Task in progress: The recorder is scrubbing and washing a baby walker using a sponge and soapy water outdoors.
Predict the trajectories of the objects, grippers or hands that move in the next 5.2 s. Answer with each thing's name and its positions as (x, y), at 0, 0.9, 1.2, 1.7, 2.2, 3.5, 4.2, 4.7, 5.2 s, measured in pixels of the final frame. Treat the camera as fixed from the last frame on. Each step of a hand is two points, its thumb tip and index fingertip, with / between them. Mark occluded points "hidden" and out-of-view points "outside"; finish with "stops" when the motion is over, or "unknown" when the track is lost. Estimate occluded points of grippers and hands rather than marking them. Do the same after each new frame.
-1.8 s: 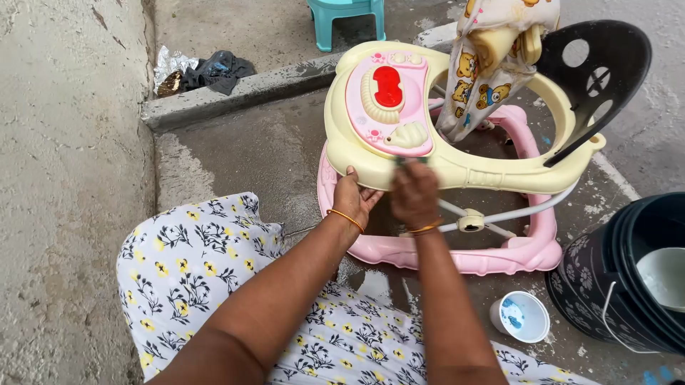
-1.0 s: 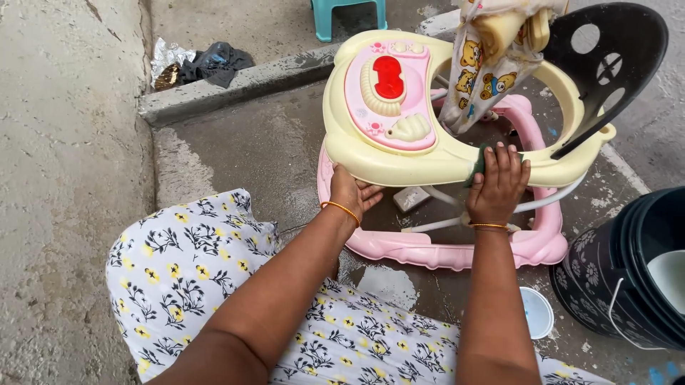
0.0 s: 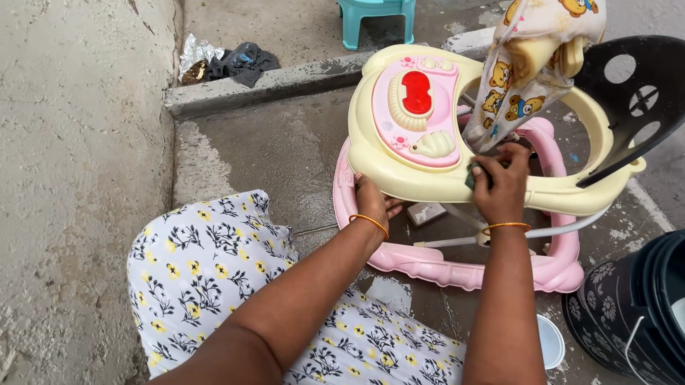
cream and pink baby walker: (487, 160) (479, 161) (478, 161) (484, 159) (479, 155) (464, 154) (472, 154) (477, 151) (473, 148)
dark green scouring pad: (474, 178) (447, 180) (470, 179) (465, 175) (485, 158) (383, 145) (391, 152) (380, 150) (471, 173)
left hand: (361, 173)/(391, 179) (361, 175)/(388, 179) (361, 171)/(386, 176) (394, 158)/(376, 151) (394, 164)/(387, 153) (395, 169)/(394, 157) (395, 172)/(393, 158) (391, 169)/(393, 158) (386, 169)/(389, 159)
right hand: (472, 170)/(470, 161) (444, 170)/(448, 166) (463, 170)/(475, 163) (454, 198)/(471, 163) (503, 139)/(493, 137) (382, 154)/(391, 146) (390, 156)/(393, 148) (389, 155)/(386, 145) (472, 176)/(472, 162)

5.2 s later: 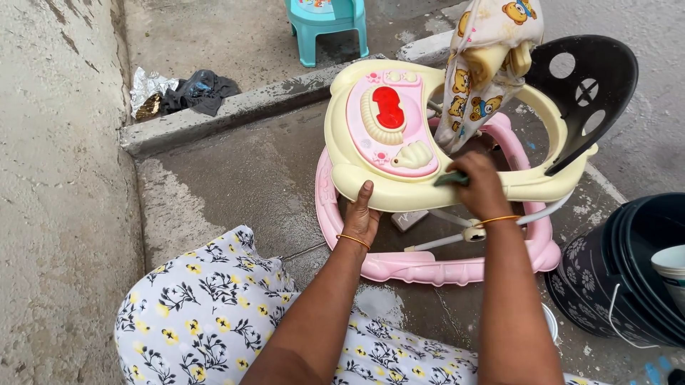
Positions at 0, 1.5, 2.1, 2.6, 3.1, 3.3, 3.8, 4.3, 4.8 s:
cream and pink baby walker: (449, 155) (462, 156) (452, 151) (466, 159) (453, 165) (443, 152) (402, 156) (400, 152) (394, 155)
dark green scouring pad: (451, 179) (443, 175) (473, 184) (538, 187) (570, 170) (514, 185) (500, 170) (529, 188) (513, 183)
left hand: (370, 184)/(369, 172) (369, 185)/(368, 172) (356, 188)/(377, 177) (488, 221)/(502, 201) (494, 171)/(478, 175) (458, 168)/(450, 165) (411, 178)/(404, 174) (468, 212)/(449, 169) (460, 209)/(443, 168)
right hand: (452, 181)/(451, 168) (416, 195)/(427, 168) (458, 195)/(477, 171) (513, 190)/(548, 174) (554, 178)/(577, 162) (491, 196)/(518, 177) (497, 179)/(502, 163) (534, 184)/(538, 175) (483, 178)/(494, 173)

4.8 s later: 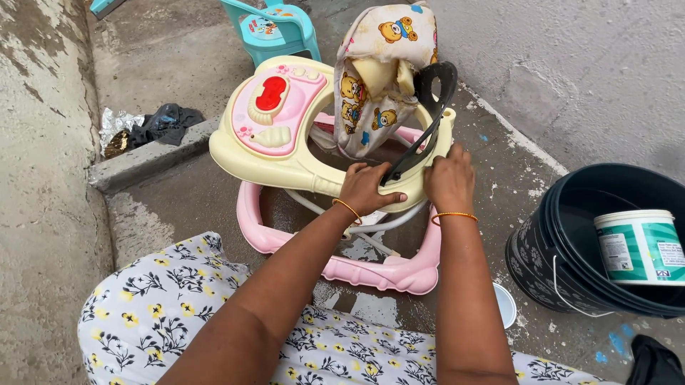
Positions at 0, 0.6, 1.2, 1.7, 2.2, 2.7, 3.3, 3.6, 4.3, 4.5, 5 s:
dark green scouring pad: (455, 171) (436, 167) (439, 156) (445, 148) (417, 179) (418, 178) (399, 193) (405, 189) (412, 188) (403, 183) (309, 160)
left hand: (406, 201)/(389, 165) (398, 173)/(389, 170) (393, 175)/(383, 177) (389, 172)/(390, 176) (385, 168)/(393, 179) (388, 171)/(393, 175) (386, 168)/(392, 178) (385, 168)/(392, 178) (369, 147)/(382, 149) (308, 134)/(311, 129) (264, 133)/(262, 127)
right hand: (425, 169)/(435, 164) (435, 164)/(442, 159) (428, 160)/(443, 152) (442, 148)/(452, 142) (413, 181)/(423, 176) (415, 181)/(426, 178) (392, 191)/(400, 183) (401, 190)/(411, 184) (403, 188)/(413, 183) (406, 180)/(415, 177) (308, 157)/(319, 157)

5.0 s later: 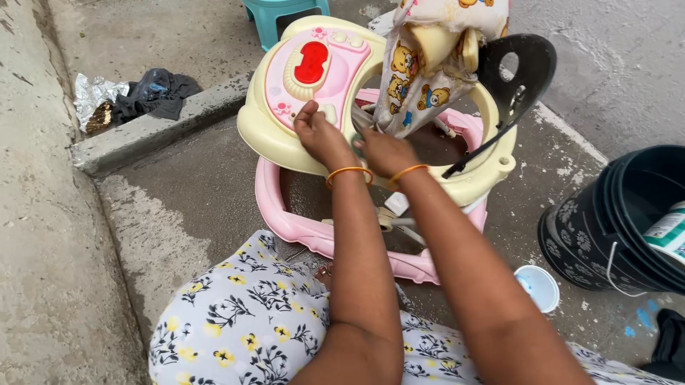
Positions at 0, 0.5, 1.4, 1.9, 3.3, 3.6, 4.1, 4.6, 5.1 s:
cream and pink baby walker: (385, 139) (395, 141) (414, 148) (406, 143) (395, 151) (397, 150) (397, 148) (417, 140) (489, 139)
dark green scouring pad: (359, 144) (393, 169) (378, 113) (432, 178) hidden hidden hidden (609, 128) (542, 148)
left hand: (314, 114)/(311, 107) (307, 116)/(302, 108) (291, 117)/(281, 112) (297, 120)/(289, 114) (512, 176)/(520, 148) (507, 175)/(522, 141) (504, 172)/(522, 143) (499, 175)/(503, 154) (575, 134)/(541, 138)
right hand: (360, 142)/(368, 142) (391, 161)/(401, 162) (384, 105)/(385, 122) (432, 169)/(442, 173) (507, 82)/(503, 81) (511, 100)/(511, 101) (519, 113)/(513, 104) (621, 132)/(625, 130) (575, 145)/(565, 152)

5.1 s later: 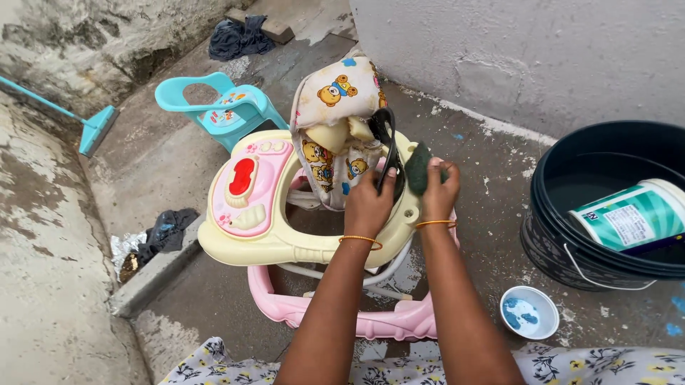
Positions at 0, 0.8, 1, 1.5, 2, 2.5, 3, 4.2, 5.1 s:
cream and pink baby walker: (326, 209) (325, 206) (328, 205) (319, 206) (308, 211) (299, 212) (310, 218) stops
dark green scouring pad: (418, 169) (358, 137) (346, 183) (354, 143) (367, 175) (398, 171) (478, 218) stops
left hand: (393, 173)/(381, 180) (332, 198)/(341, 198) (324, 193)/(344, 192) (336, 202)/(343, 200) (336, 199)/(345, 206) (326, 194)/(342, 200) (341, 166)/(341, 156) (354, 156)/(354, 158) (343, 191)/(345, 178)
right hand: (434, 160)/(434, 166) (361, 157)/(370, 132) (348, 198)/(370, 164) (363, 140)/(357, 135) (374, 180)/(372, 161) (404, 171)/(404, 163) (532, 155)/(527, 155) (547, 157)/(534, 154) (524, 149)/(517, 148)

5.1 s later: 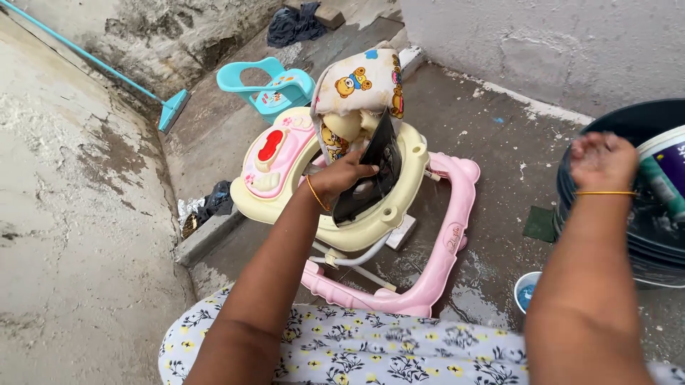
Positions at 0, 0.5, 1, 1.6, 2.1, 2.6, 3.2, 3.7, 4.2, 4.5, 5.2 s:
left hand: (378, 170)/(384, 158) (369, 182)/(365, 186) (362, 212)/(359, 212) (368, 216)/(362, 207) (367, 219)/(360, 209) (367, 217)/(361, 206) (367, 215)/(361, 205) (362, 218)/(357, 211) (362, 219)/(358, 211) (365, 220)/(358, 212) (369, 221)/(358, 212)
right hand: (602, 141)/(592, 139) (554, 93)/(546, 93) (596, 121)/(590, 126) (627, 111)/(620, 114) (473, 126)/(475, 142) (493, 139)/(483, 156) (501, 220)/(508, 214) (507, 233)/(526, 216) (510, 239)/(523, 224) stops

